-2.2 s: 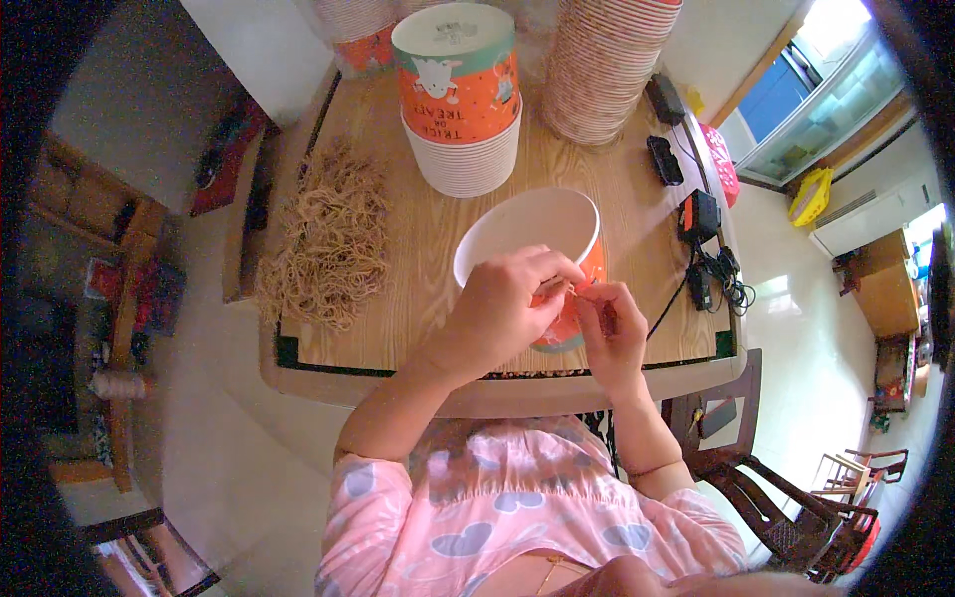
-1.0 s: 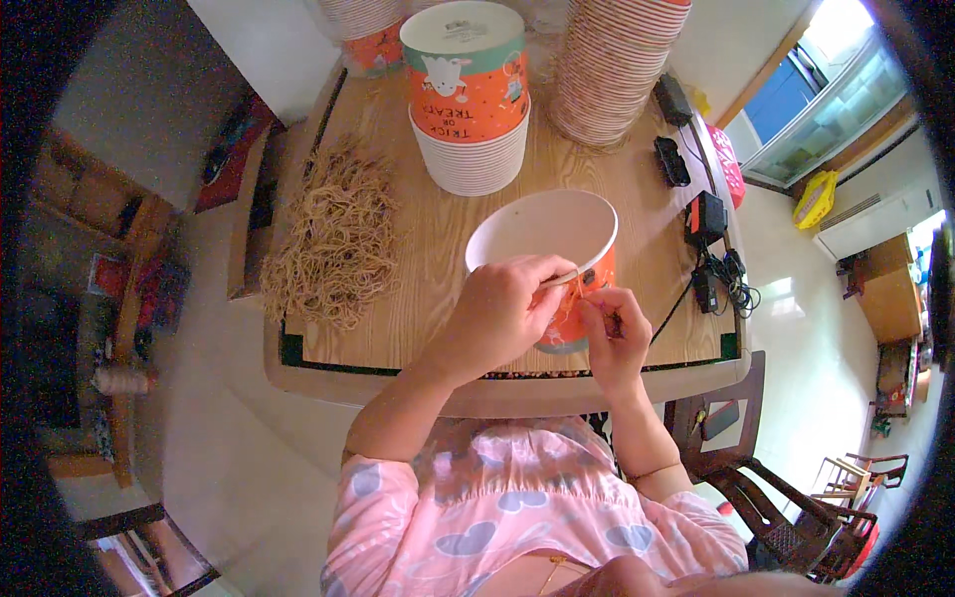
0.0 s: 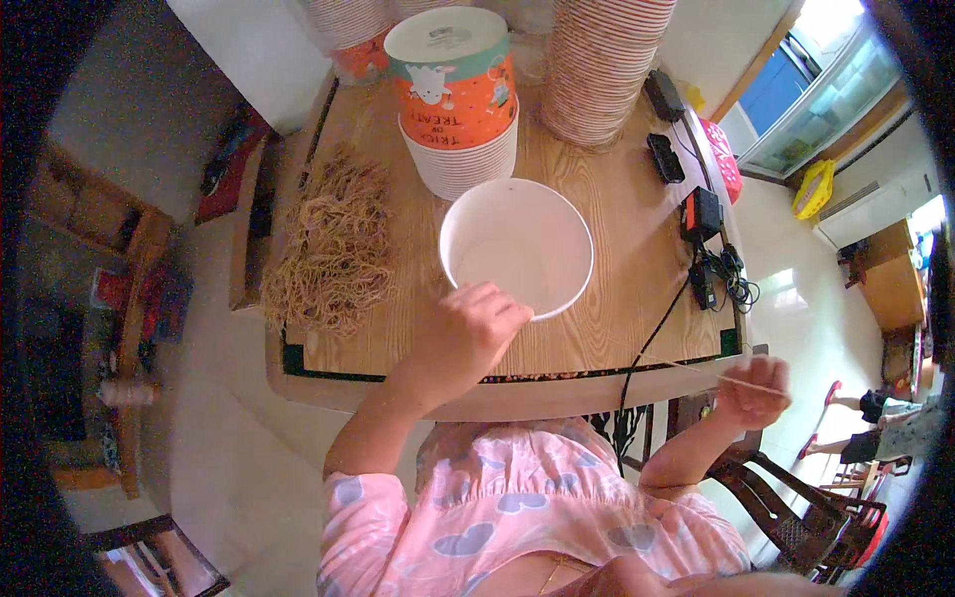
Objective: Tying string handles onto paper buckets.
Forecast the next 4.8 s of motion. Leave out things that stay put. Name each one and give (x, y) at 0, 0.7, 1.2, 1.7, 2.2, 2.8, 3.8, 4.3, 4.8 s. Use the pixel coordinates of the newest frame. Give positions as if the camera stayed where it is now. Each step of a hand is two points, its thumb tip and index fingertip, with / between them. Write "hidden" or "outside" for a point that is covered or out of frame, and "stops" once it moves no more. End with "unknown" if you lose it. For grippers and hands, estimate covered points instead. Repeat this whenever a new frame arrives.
orange paper bucket with white inside: (516, 251) (510, 289) (555, 268) (554, 298) (556, 299) (565, 296) (564, 297) (560, 298) (562, 290)
piece of tan twine: (671, 364) (694, 343) (669, 296) (630, 320) (628, 323) (628, 326) (624, 271) (622, 340) (631, 327)
left hand: (515, 324)/(522, 318) (505, 256)/(491, 207) (483, 278)/(471, 231) (509, 342)/(474, 301) (509, 345)/(475, 304) (514, 355)/(523, 329) (517, 354)/(520, 339) (501, 357)/(506, 329) (522, 370)/(524, 337)
right hand: (786, 396)/(768, 400) (832, 359)/(839, 345) (802, 318)/(826, 305) (550, 351)/(550, 346) (558, 344)/(556, 336) (553, 345)/(555, 339) (545, 352)/(543, 341) (542, 362)/(546, 356) (549, 346)/(554, 336)

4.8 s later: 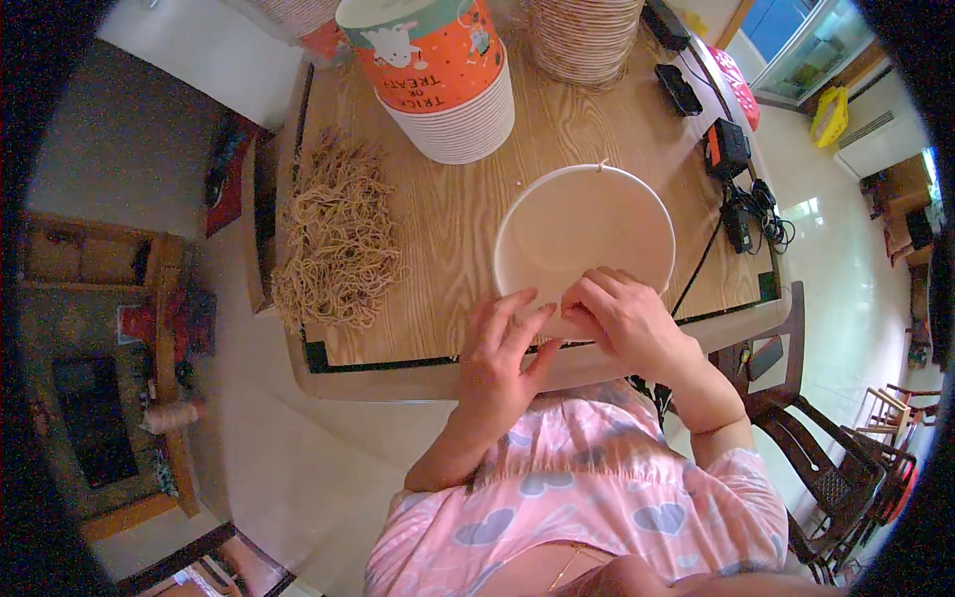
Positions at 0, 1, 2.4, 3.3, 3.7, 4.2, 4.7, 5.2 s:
orange paper bucket with white inside: (583, 251) (588, 244) (580, 233) (565, 229) (573, 238) stops
piece of tan twine: (664, 287) (662, 277) (646, 261) (645, 247) (655, 259) stops
left hand: (550, 344)/(547, 308) (548, 319)/(546, 305) (559, 321)/(554, 305) (551, 321)/(544, 307) (550, 333)/(549, 321) stops
right hand: (575, 316)/(580, 304) (571, 308)/(575, 300) (575, 322)/(574, 306) (596, 314)/(599, 300) (592, 331)/(583, 309) (589, 327)/(585, 313) (592, 326)/(586, 317) (595, 336)/(583, 321)

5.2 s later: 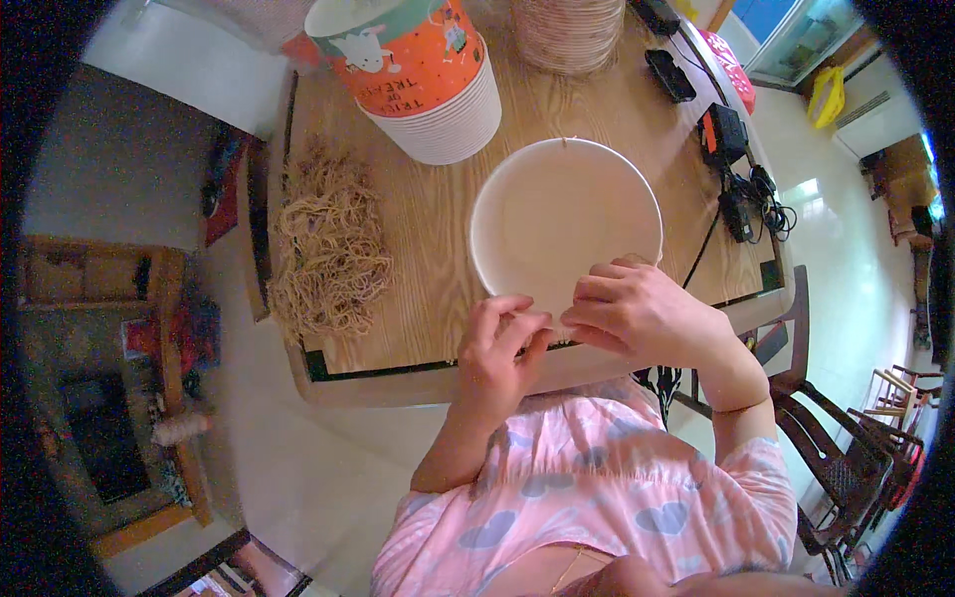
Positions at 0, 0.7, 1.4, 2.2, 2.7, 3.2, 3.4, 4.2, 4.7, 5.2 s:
orange paper bucket with white inside: (566, 234) (558, 192) (558, 191) (565, 193) (544, 202) (555, 204) stops
piece of tan twine: (652, 258) (636, 206) (622, 210) (587, 279) (525, 236) (544, 238) (542, 229) (547, 234) (549, 230) (533, 228)
left hand: (545, 332)/(541, 318) (539, 280)/(555, 278) (559, 337)/(558, 336) (586, 298)/(602, 232) (529, 301)/(542, 299) (558, 294)/(557, 299) (543, 291)/(552, 292) (548, 292)/(557, 297) (529, 295)/(536, 287) (543, 298)/(546, 293)
right hand: (592, 338)/(579, 323) (579, 281)/(577, 267) (582, 318)/(582, 308) (573, 303)/(571, 293) (570, 302)/(566, 288) (573, 312)/(568, 302) (576, 324)/(574, 316) (582, 307)/(574, 310) (582, 305)/(586, 300) (574, 310)/(569, 295)

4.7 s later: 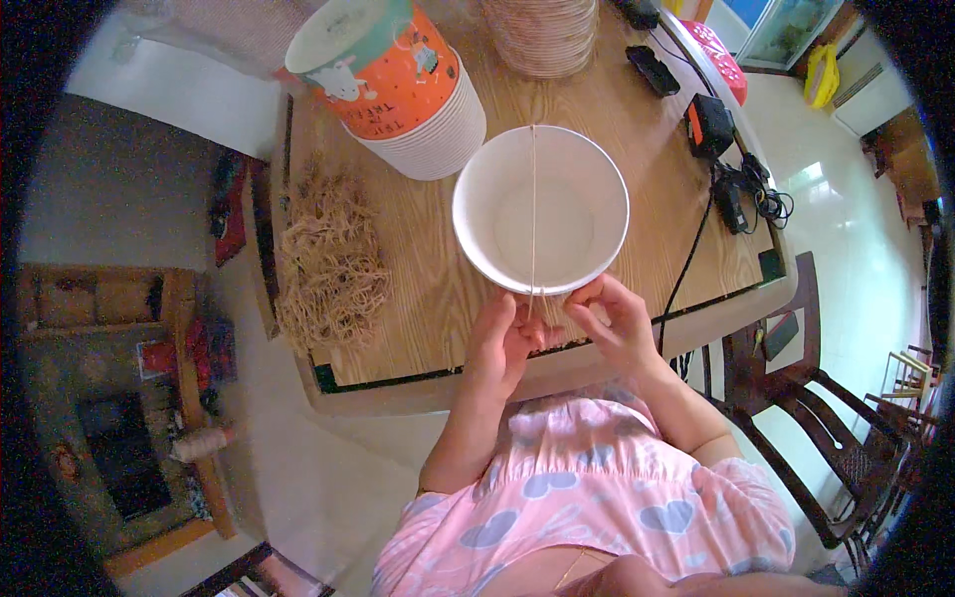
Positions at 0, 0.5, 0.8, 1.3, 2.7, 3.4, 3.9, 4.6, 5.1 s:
left hand: (518, 301)/(526, 293) (532, 303)/(536, 298) (537, 301)/(541, 299) (533, 305)/(539, 299) (538, 314)/(537, 307) (546, 322)/(539, 310) (557, 329)/(556, 319) (540, 313)/(535, 305) (558, 322)/(551, 312)
right hand: (573, 308)/(576, 303) (565, 313)/(559, 299) (557, 321)/(553, 307) (554, 325)/(565, 307) (558, 316)/(561, 310) (568, 314)/(578, 311) (571, 311)/(576, 307) (574, 308)/(577, 302) (574, 325)/(576, 311)

